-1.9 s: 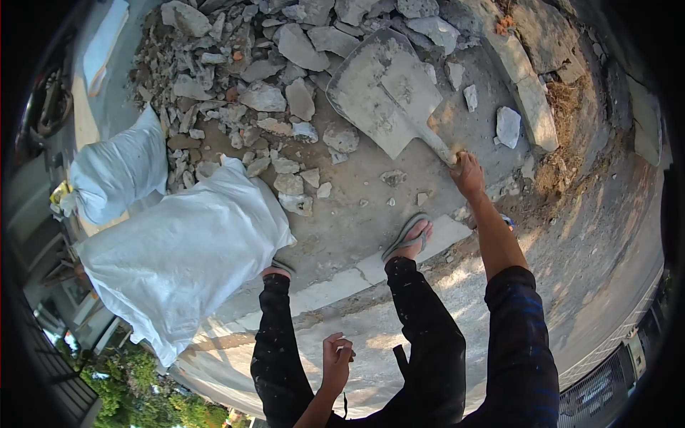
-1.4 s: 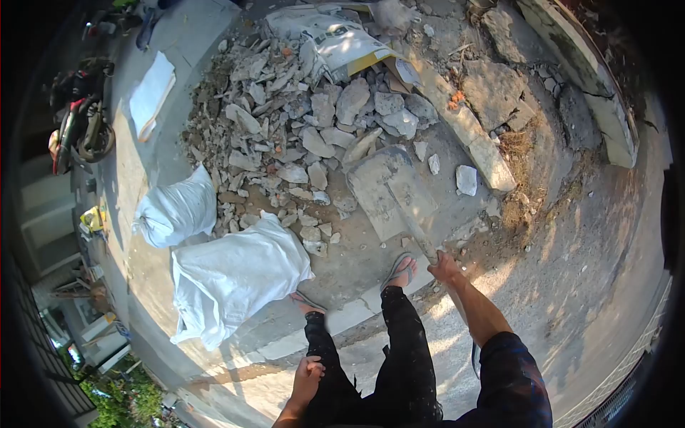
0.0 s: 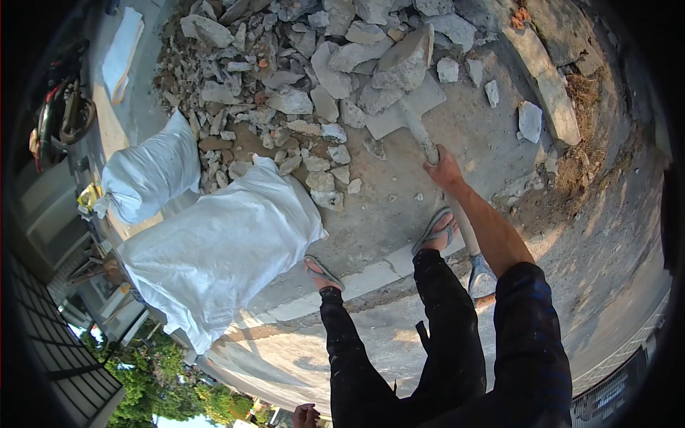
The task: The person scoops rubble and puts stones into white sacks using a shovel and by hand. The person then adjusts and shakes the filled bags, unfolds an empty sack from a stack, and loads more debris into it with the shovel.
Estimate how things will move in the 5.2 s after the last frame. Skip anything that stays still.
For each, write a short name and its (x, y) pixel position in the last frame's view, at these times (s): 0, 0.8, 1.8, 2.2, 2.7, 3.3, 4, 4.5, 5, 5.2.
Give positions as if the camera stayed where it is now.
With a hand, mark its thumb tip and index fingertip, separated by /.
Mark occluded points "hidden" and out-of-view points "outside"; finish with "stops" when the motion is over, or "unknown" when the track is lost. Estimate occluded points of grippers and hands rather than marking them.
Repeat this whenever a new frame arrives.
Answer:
metal shovel with wooden handle: (423, 139) (497, 256) outside outside outside (195, 419) (175, 398) (153, 406) (122, 402) (123, 405)
open white woven sack with orange stripe: (219, 251) (219, 251) (219, 251) (212, 229) (222, 221) (230, 223) (235, 234) stops
load of large concrete chunks: (387, 70) (441, 172) (186, 374) (174, 360) (182, 337) (173, 335) (163, 309) (155, 324) (126, 336) (124, 335)
left hand: (310, 409)/(314, 407) (472, 290)/(472, 281) outside (157, 321)/(148, 310) (152, 298)/(156, 295) (152, 294)/(159, 289) (144, 292)/(152, 280) (148, 296)/(160, 287) (153, 293)/(167, 285) (152, 292)/(165, 282)
right hand: (425, 161)/(435, 145) (508, 297)/(516, 274) outside outside outside outside (217, 424)/(229, 420) outside (155, 421)/outside (155, 424)/outside

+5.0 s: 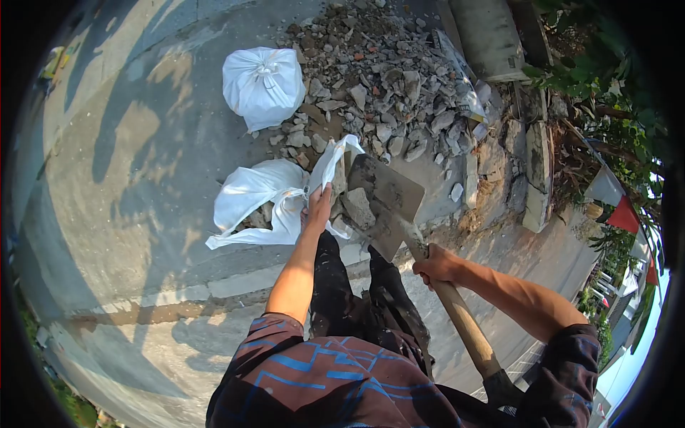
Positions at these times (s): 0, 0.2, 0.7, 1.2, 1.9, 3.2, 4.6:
metal shovel with wooden handle: (415, 244) (415, 249) (425, 246) (444, 256) (450, 208) (421, 188) (421, 188)
open white woven sack with orange stripe: (334, 180) (332, 180) (329, 186) (329, 183) (346, 184) (326, 188) (353, 191)
load of large concrete chunks: (351, 198) (346, 197) (344, 191) (332, 188) (334, 182) (308, 189) (350, 190)
left hand: (329, 181)/(333, 183) (323, 180)/(327, 180) (310, 176)/(313, 175) (300, 172)/(305, 176) (310, 177)/(312, 173) (304, 196)/(300, 187) (314, 172)/(314, 171)
right hand: (415, 268)/(425, 274) (414, 274)/(423, 277) (418, 278)/(435, 263) (433, 306)/(445, 284) (441, 223)/(442, 220) (382, 183)/(399, 175) (409, 202)/(414, 207)

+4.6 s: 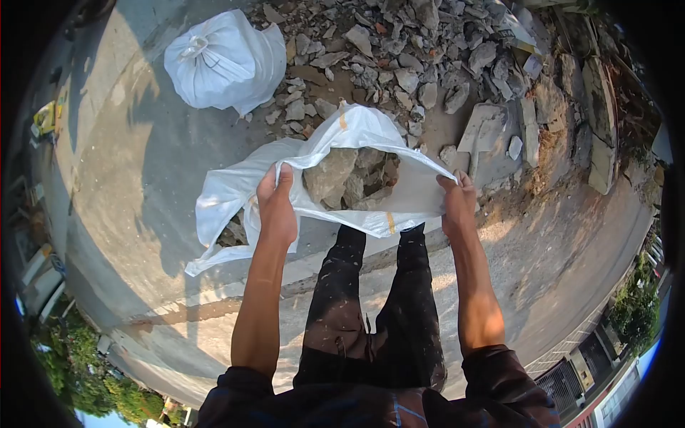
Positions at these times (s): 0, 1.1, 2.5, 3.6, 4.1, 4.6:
metal shovel with wooden handle: (476, 150) (476, 150) (467, 161) (481, 221) (450, 139) (459, 145)
open white woven sack with orange stripe: (362, 171) (355, 172) (332, 167) stops
left hand: (272, 164)/(283, 159) (301, 191)/(313, 188) (273, 246)/(245, 251) (438, 239)/(435, 234) (417, 226)/(416, 222) (473, 152)/(471, 158)
right hand: (450, 179)/(459, 188) (351, 187)/(339, 139) (467, 191)/(477, 185) (487, 255)/(491, 250) (459, 169)/(462, 164) (494, 241)/(492, 238)

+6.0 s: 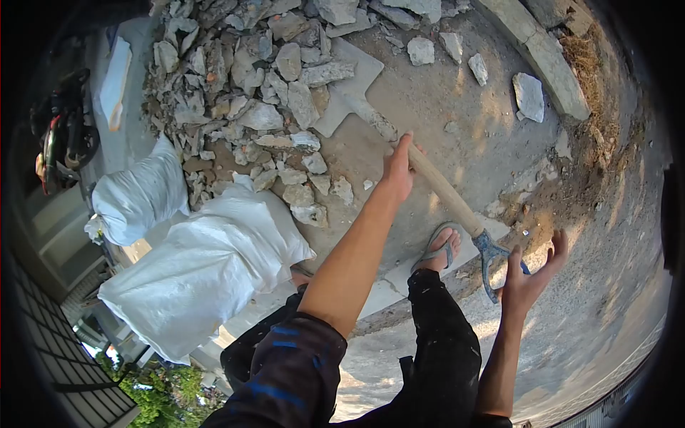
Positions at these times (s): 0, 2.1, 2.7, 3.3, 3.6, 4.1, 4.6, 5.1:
metal shovel with wooden handle: (391, 134) outside outside outside outside outside outside (444, 79)
open white woven sack with orange stripe: (209, 267) (215, 265) (203, 288) (182, 298) (198, 290) (208, 294) (231, 278) (230, 280)
load of small concrete rubble: (305, 86) (183, 390) (158, 384) (144, 363) (172, 336) (176, 340) (192, 324) (198, 329)
left hand: (401, 134)/(405, 141) (214, 359)/(223, 343) (195, 376)/(204, 369) (178, 380)/(186, 380) (193, 376)/(204, 379) (188, 370)/(201, 371) (200, 361)/(216, 356) (195, 371)/(203, 364)
right hand: (516, 244)/(550, 227) outside outside outside outside unknown

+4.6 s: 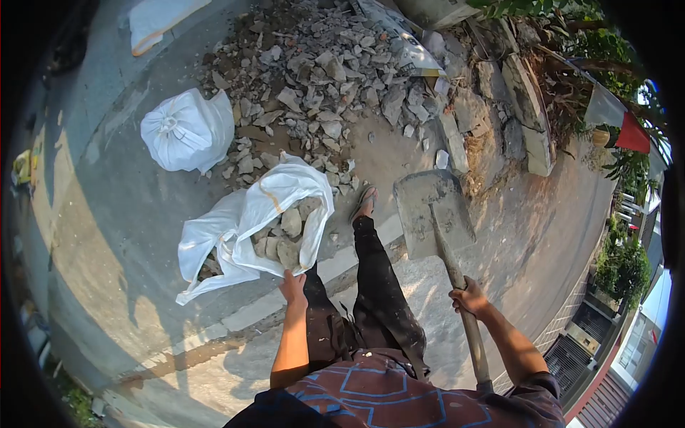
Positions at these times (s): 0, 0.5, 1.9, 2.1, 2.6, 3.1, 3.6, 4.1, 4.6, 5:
metal shovel with wooden handle: (449, 262) (433, 150) (406, 119) (406, 119) (406, 119) (406, 119) (408, 119) (434, 150) (440, 204) (431, 254)
open white woven sack with orange stripe: (285, 216) (274, 222) (291, 208) (299, 214) (283, 221) (277, 216) stops
load of small concrete rubble: (285, 233) (278, 245) (284, 216) (283, 218) (279, 227) hidden hidden hidden hidden hidden
left hand: (286, 267)/(291, 267) (285, 275)/(286, 272) (252, 260)/(261, 254) (271, 265)/(280, 263) (259, 274)/(266, 271) (304, 299)/(305, 297) (383, 230)/(385, 230) (414, 218)/(415, 219) (395, 244)/(394, 244) (364, 271)/(365, 270)
right hand: (450, 291)/(454, 285) (447, 157)/(441, 149) (302, 190)/(315, 192) (327, 186)/(342, 198) (335, 217)/(346, 218) (425, 120)/(416, 112) (426, 109)/(421, 105) (455, 160)/(453, 155) (456, 224)/(457, 219) (442, 275)/(445, 270)

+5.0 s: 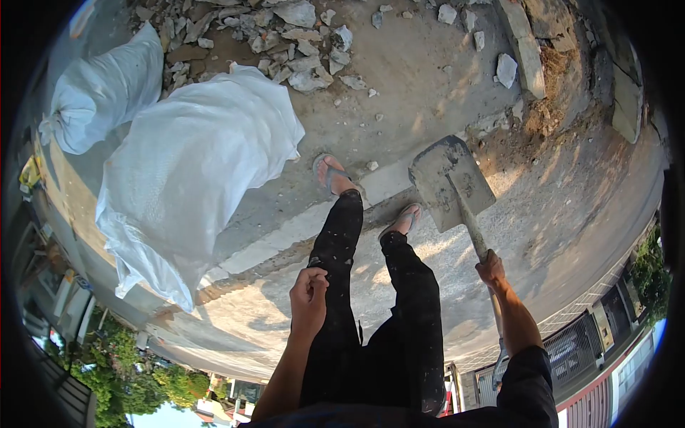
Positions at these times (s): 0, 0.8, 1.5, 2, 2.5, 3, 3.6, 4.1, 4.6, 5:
metal shovel with wooden handle: (471, 225) (394, 185) (349, 125) (348, 115) (346, 113) (412, 176) (330, 423) (218, 392) (194, 377) (152, 384)
open white woven sack with orange stripe: (193, 177) (193, 177) (193, 177) (193, 177) (193, 177) (193, 177) (193, 177) (189, 162) (188, 175) (190, 185)
load of small concrete rubble: hidden hidden (301, 54) (296, 56) (304, 57) (375, 80) (243, 284) (147, 288) (133, 259) (135, 234)
left hand: (321, 274)/(325, 271) (379, 259)/(380, 256) (334, 190)/(337, 192) (356, 213)/(359, 213) (347, 212)/(351, 211) (321, 265)/(323, 261) (101, 232)/(67, 221) (96, 186)/(96, 175) (87, 189)/(100, 184) (80, 177)/(98, 181)
right hand: (480, 261)/(486, 254) (402, 217)/(410, 206) (356, 162)/(366, 150) (357, 141)/(363, 127) (350, 141)/(360, 127) (423, 224)/(428, 216) outside outside/(246, 416) (203, 414)/(213, 408) outside

